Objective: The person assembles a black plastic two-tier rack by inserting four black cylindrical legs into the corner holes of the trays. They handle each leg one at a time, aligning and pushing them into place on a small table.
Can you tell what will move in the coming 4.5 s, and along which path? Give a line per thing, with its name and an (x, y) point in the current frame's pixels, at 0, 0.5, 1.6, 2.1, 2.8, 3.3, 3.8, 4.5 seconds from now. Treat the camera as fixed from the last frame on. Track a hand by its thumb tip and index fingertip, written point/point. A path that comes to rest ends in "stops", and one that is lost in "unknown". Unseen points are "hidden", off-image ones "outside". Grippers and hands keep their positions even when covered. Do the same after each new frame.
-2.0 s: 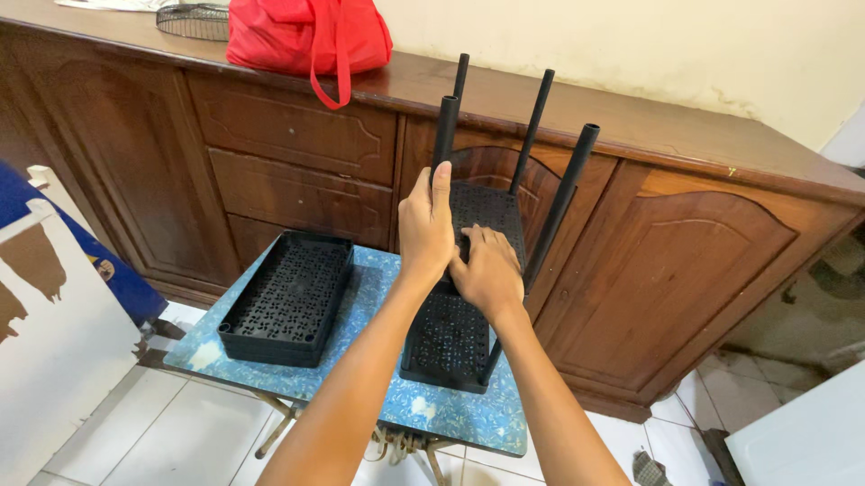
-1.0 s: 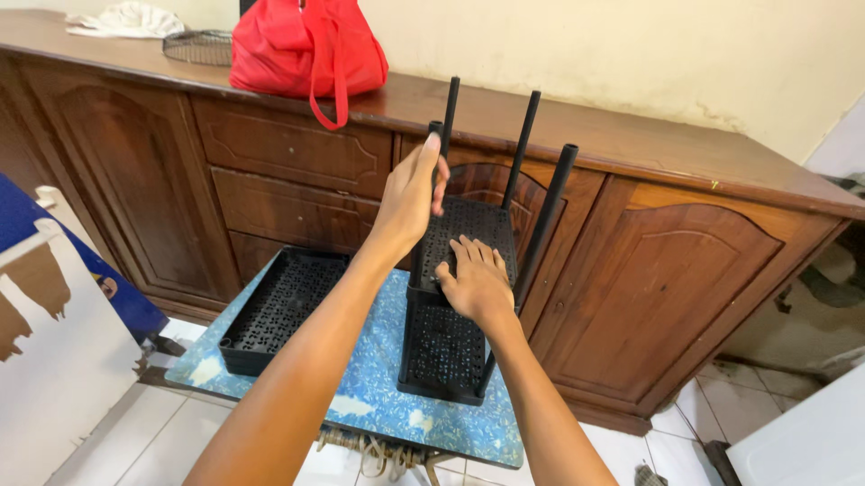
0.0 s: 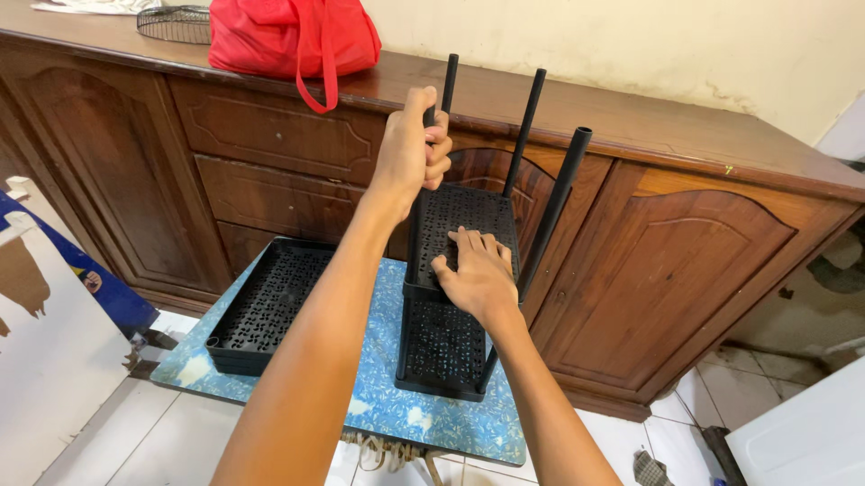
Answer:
left hand: (429, 86)/(422, 137) (417, 207)/(423, 248) (414, 184)/(427, 225) (434, 91)/(435, 153) (432, 90)/(430, 154) (433, 89)/(447, 169) (440, 92)/(432, 154) (420, 180)/(431, 222)

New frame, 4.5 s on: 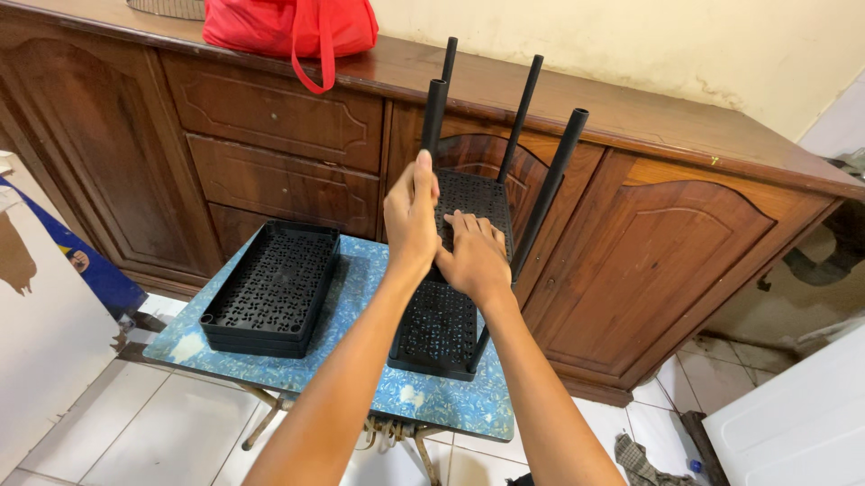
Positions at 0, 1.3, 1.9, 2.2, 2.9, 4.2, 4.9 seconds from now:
left hand: (423, 158)/(431, 200) (437, 61)/(438, 133) (441, 70)/(433, 137) (442, 70)/(430, 134) (454, 71)/(452, 149) (438, 70)/(429, 143) (438, 67)/(416, 127)
right hand: (436, 241)/(452, 214) (437, 239)/(452, 215) (436, 240)/(454, 217) (436, 240)/(453, 216) (435, 238)/(453, 214) (579, 97)/(555, 148) (569, 91)/(570, 140)

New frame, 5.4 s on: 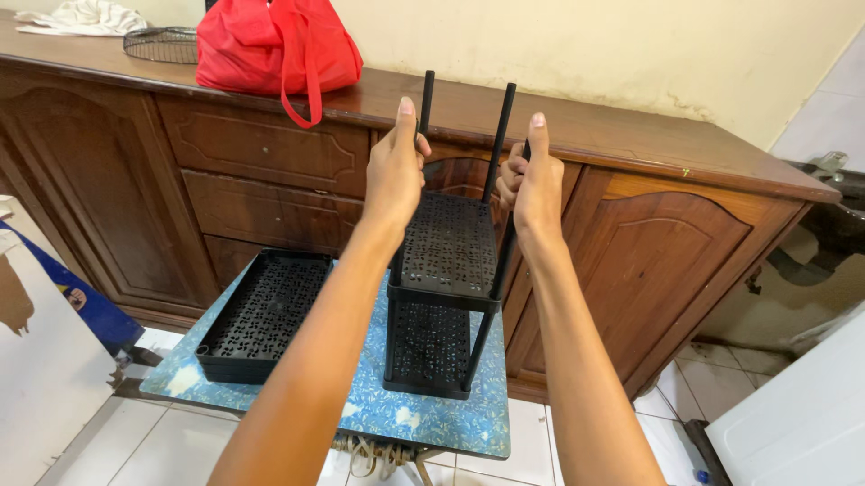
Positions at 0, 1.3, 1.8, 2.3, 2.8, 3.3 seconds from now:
black cylindrical leg: (403, 193) (408, 198) (402, 197) (400, 211) (404, 202) (400, 170)
black cylindrical leg: (515, 212) (516, 215) (512, 215) (513, 225) (518, 214) (519, 174)
left hand: (406, 104)/(422, 160) (418, 107)/(419, 178) (407, 105)/(399, 172) (406, 125)/(405, 182) (414, 239)/(393, 229) (414, 270)/(384, 246)
right hand: (544, 116)/(530, 173) (540, 124)/(535, 171) (538, 113)/(535, 175) (534, 133)/(533, 190) (473, 275)/(487, 260) (494, 287)/(505, 249)

